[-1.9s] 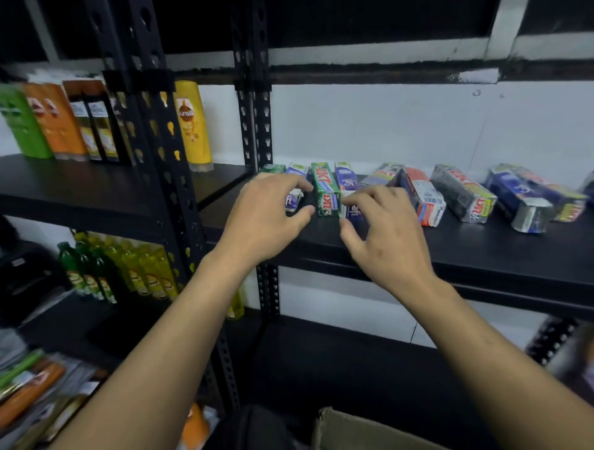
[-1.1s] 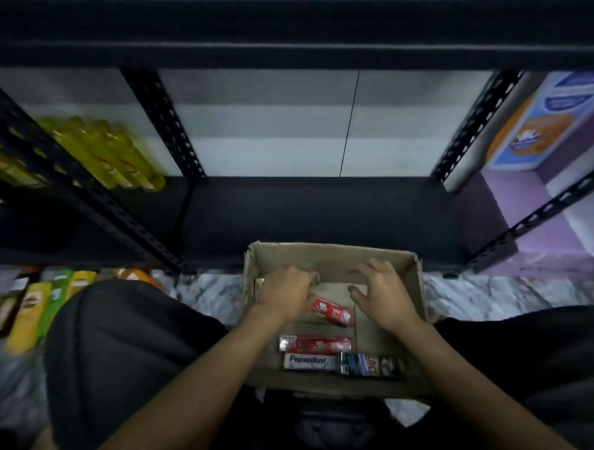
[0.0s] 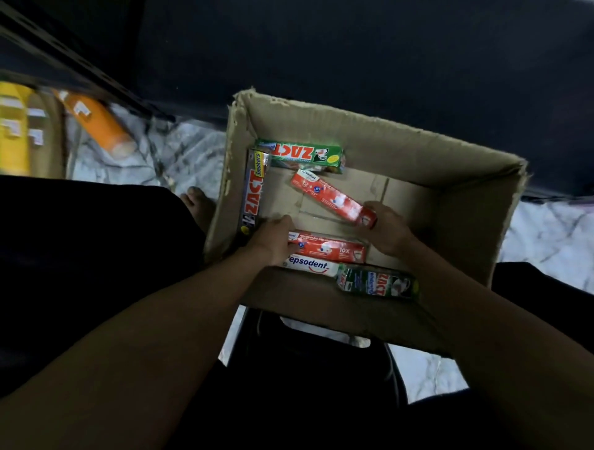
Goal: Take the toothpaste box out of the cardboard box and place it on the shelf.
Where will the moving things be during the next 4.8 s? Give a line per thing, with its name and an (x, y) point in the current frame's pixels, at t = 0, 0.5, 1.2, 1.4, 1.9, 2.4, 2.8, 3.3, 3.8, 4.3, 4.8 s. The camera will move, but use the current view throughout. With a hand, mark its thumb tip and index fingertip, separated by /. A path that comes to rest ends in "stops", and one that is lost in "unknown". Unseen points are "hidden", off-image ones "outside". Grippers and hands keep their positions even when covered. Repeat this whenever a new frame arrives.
red Pepsodent toothpaste box: (325, 248) (324, 251) (326, 252) (327, 253) (322, 247) (342, 227) hidden hidden hidden hidden hidden
red Pepsodent toothpaste box: (332, 198) (326, 203) (326, 205) (327, 203) (344, 213) (512, 209) hidden hidden hidden hidden hidden
left hand: (299, 246)/(292, 230) (307, 244)/(296, 225) (312, 249)/(310, 234) (319, 256)/(318, 234) (313, 247)/(314, 227) (326, 226)/(346, 180) unknown
right hand: (352, 232)/(364, 209) (340, 235)/(356, 223) (339, 233)/(353, 218) (331, 233)/(348, 218) (355, 227)/(358, 206) (537, 215)/(546, 156) unknown

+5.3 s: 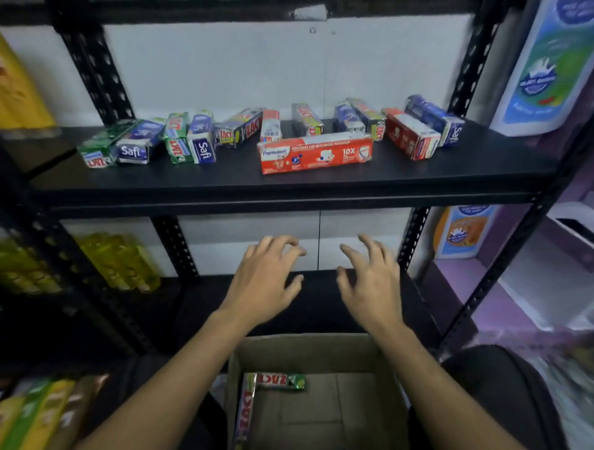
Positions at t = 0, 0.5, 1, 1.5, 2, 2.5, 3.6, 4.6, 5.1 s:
dark grey Zact toothpaste box: (246, 408) (245, 425) (243, 443) outside (250, 441) (274, 389) (433, 157) (433, 151) (437, 149)
green Zact toothpaste box: outside outside outside outside outside (342, 378) outside (501, 128) (505, 126)
left hand: (303, 276)/(305, 250) (279, 401)/(270, 380) (264, 402)/(263, 374) (262, 413)/(265, 399) (267, 421)/(268, 406) (278, 380)/(285, 365) (420, 145)/(423, 121) (415, 155)/(404, 147) (414, 156)/(414, 138)
right hand: (342, 270)/(345, 247) (326, 413)/(326, 389) (339, 447)/(342, 444) outside outside (345, 385)/(343, 364) outside (506, 146)/(524, 119) (513, 146)/(536, 115)

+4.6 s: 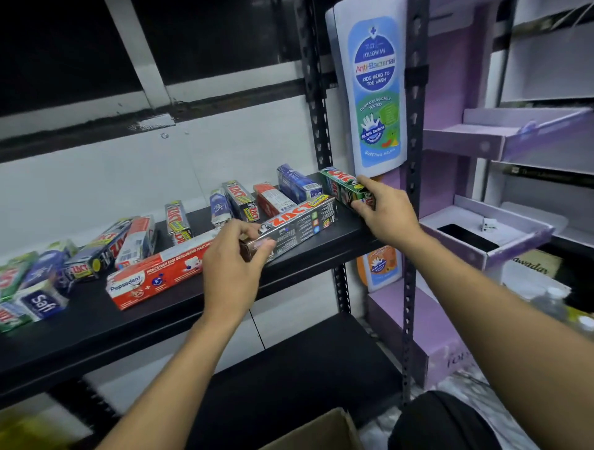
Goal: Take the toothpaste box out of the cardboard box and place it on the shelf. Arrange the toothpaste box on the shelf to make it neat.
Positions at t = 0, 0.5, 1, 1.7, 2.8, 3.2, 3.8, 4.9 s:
white and red Pepsodent toothpaste box: outside outside outside outside outside outside outside (118, 222)
green Zact toothpaste box: outside outside outside outside outside outside outside (254, 167)
left hand: (272, 241)/(258, 237) (271, 242)/(266, 225) (255, 360)/(252, 347) outside outside outside outside (44, 216)/(46, 204)
right hand: (355, 202)/(360, 175) (357, 204)/(363, 174) (283, 344)/(277, 324) outside outside outside outside (266, 159)/(265, 139)

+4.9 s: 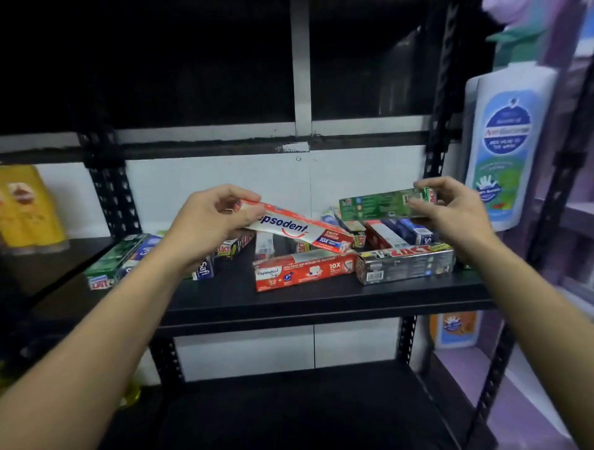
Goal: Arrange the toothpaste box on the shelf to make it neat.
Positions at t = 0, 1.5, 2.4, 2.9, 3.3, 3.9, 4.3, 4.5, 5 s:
green Zact toothpaste box: (386, 204) (374, 213) stops
blue Safi toothpaste box: (139, 255) (139, 255) (139, 255) (131, 255) (128, 259) (127, 266) (122, 270) stops
left hand: (261, 212)/(260, 203) (202, 236)/(195, 225) (112, 255)/(111, 249) (111, 256)/(109, 251) (121, 259)/(109, 251) (118, 268)/(102, 255) (84, 247)/(85, 255) (110, 262)/(89, 252) (103, 252)/(95, 254)
right hand: (408, 203)/(413, 187) (319, 226)/(319, 207) (164, 243)/(169, 229) (140, 265)/(140, 253) (141, 281)/(144, 264) (131, 282)/(128, 269) (132, 272)/(131, 261) (143, 260)/(142, 248) (127, 299)/(141, 277)

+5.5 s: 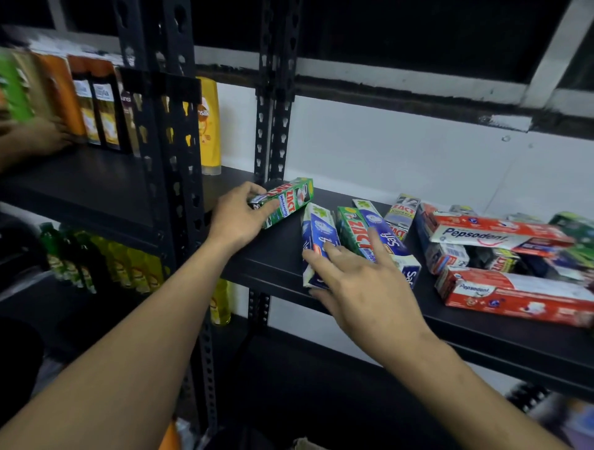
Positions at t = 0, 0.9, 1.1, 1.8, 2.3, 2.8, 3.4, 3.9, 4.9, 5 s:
green Zact toothpaste box: (282, 199) (325, 206) (327, 206) (327, 206) (325, 207) (326, 208) (326, 207) (321, 204) (310, 195) (310, 192)
blue Safi toothpaste box: (319, 241) (487, 170) (478, 191) stops
blue Safi toothpaste box: (386, 238) (386, 238) (386, 238) (386, 238) (384, 239) (413, 201) (457, 196) stops
left hand: (277, 199)/(264, 193) (321, 217)/(310, 203) (320, 218)/(311, 204) (317, 213)/(308, 202) (317, 213)/(308, 202) (316, 214)/(307, 202) (317, 214)/(308, 202) (299, 199)/(292, 203) (284, 195)/(270, 179) (286, 190)/(271, 178)
right hand: (315, 291)/(314, 253) (553, 155)/(571, 150) (540, 178)/(547, 174) (456, 207)/(454, 192) (392, 281)/(383, 231) (466, 214)/(457, 191) (504, 200)/(508, 186) (423, 210)/(417, 201) (346, 201)/(347, 190) (346, 198)/(348, 187)

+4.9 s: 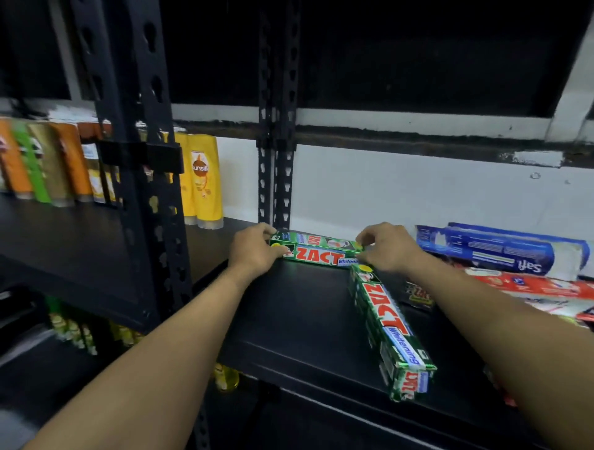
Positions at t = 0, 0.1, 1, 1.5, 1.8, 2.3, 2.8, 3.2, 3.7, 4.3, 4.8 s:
green Zact toothpaste box: (316, 250) (317, 246) (318, 236) stops
green Zact toothpaste box: (389, 327) (389, 327) (389, 327) (389, 327) (389, 327) (389, 327) (389, 327) (369, 332) (342, 310) (322, 313) (368, 315)
left hand: (288, 250)/(273, 233) (291, 244)/(274, 231) (275, 237)/(277, 222) (271, 232)/(276, 224) (270, 230)/(276, 222) (278, 231)/(272, 220) (327, 267)/(333, 259) (380, 325)/(377, 324) (309, 328)/(313, 299) (279, 306)/(272, 340) (358, 318)/(362, 330)
right hand: (357, 254)/(358, 241) (357, 250)/(359, 237) (359, 243)/(360, 241) (361, 244)/(361, 241) (359, 240)/(360, 239) (369, 234)/(365, 227) (397, 296)/(394, 288) (412, 348)/(392, 325) (405, 360)/(404, 326) (396, 361)/(396, 324) (388, 377)/(400, 321)

